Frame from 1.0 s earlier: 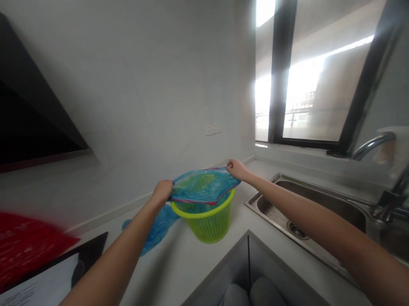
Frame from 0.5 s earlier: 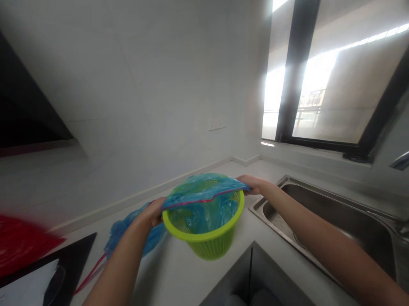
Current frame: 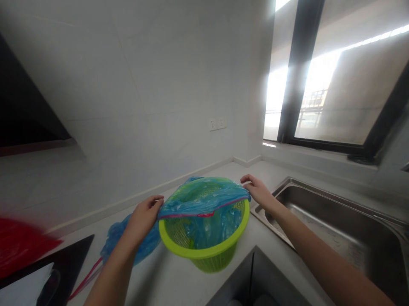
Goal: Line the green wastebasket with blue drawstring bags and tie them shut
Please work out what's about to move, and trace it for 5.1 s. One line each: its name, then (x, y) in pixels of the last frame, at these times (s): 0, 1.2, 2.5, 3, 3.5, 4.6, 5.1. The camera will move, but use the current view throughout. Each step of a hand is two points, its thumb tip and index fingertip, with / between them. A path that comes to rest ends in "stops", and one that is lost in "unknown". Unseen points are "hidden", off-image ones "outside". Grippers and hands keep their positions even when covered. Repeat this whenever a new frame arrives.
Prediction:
blue drawstring bag: (206, 207) (203, 222) (209, 208) (211, 206) (208, 205) (216, 205) (219, 208)
green plastic wastebasket: (206, 236) (206, 253) (245, 261) stops
left hand: (165, 200)/(165, 200) (176, 265)/(180, 272) (186, 204)/(189, 201) unknown
right hand: (246, 187)/(241, 184) (257, 237)/(255, 240) (245, 208)/(249, 212) (250, 191)/(250, 192) unknown

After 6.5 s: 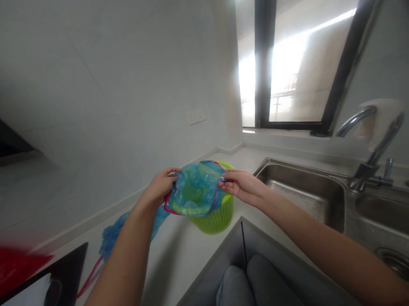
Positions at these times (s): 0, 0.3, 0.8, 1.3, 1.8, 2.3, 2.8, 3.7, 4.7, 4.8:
blue drawstring bag: (197, 190) (194, 184) (194, 186) (199, 185) (201, 182) (203, 176) (204, 169) (202, 172) (203, 180) (204, 179)
left hand: (180, 179)/(182, 172) (168, 172)/(166, 166) (173, 187)/(168, 165) (179, 197)/(176, 199) (153, 192)/(146, 183) (166, 165)/(158, 154) (139, 177)/(133, 174) (127, 176)/(114, 187) unknown
right hand: (222, 176)/(221, 172) (227, 169)/(225, 164) (219, 171)/(215, 166) (215, 159)/(220, 162) (222, 138)/(226, 137) (216, 133)/(218, 132) (245, 123)/(253, 123) (255, 133)/(257, 134) (228, 129)/(227, 133) (224, 133)/(222, 137)

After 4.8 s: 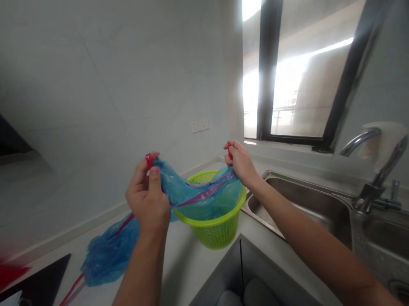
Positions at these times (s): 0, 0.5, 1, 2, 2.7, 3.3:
blue drawstring bag: (204, 194) (214, 202) (216, 203) (213, 201) (208, 199) (205, 197)
left hand: (158, 167)/(155, 156) (205, 163)/(212, 159) (216, 167)/(215, 162) (203, 168)/(203, 164) (206, 175)/(208, 171) (166, 180)/(165, 175)
right hand: (228, 146)/(226, 150) (206, 164)/(206, 165) (209, 162)/(206, 171) (206, 167)/(211, 165) (204, 180)/(205, 182) (252, 187)/(260, 200)

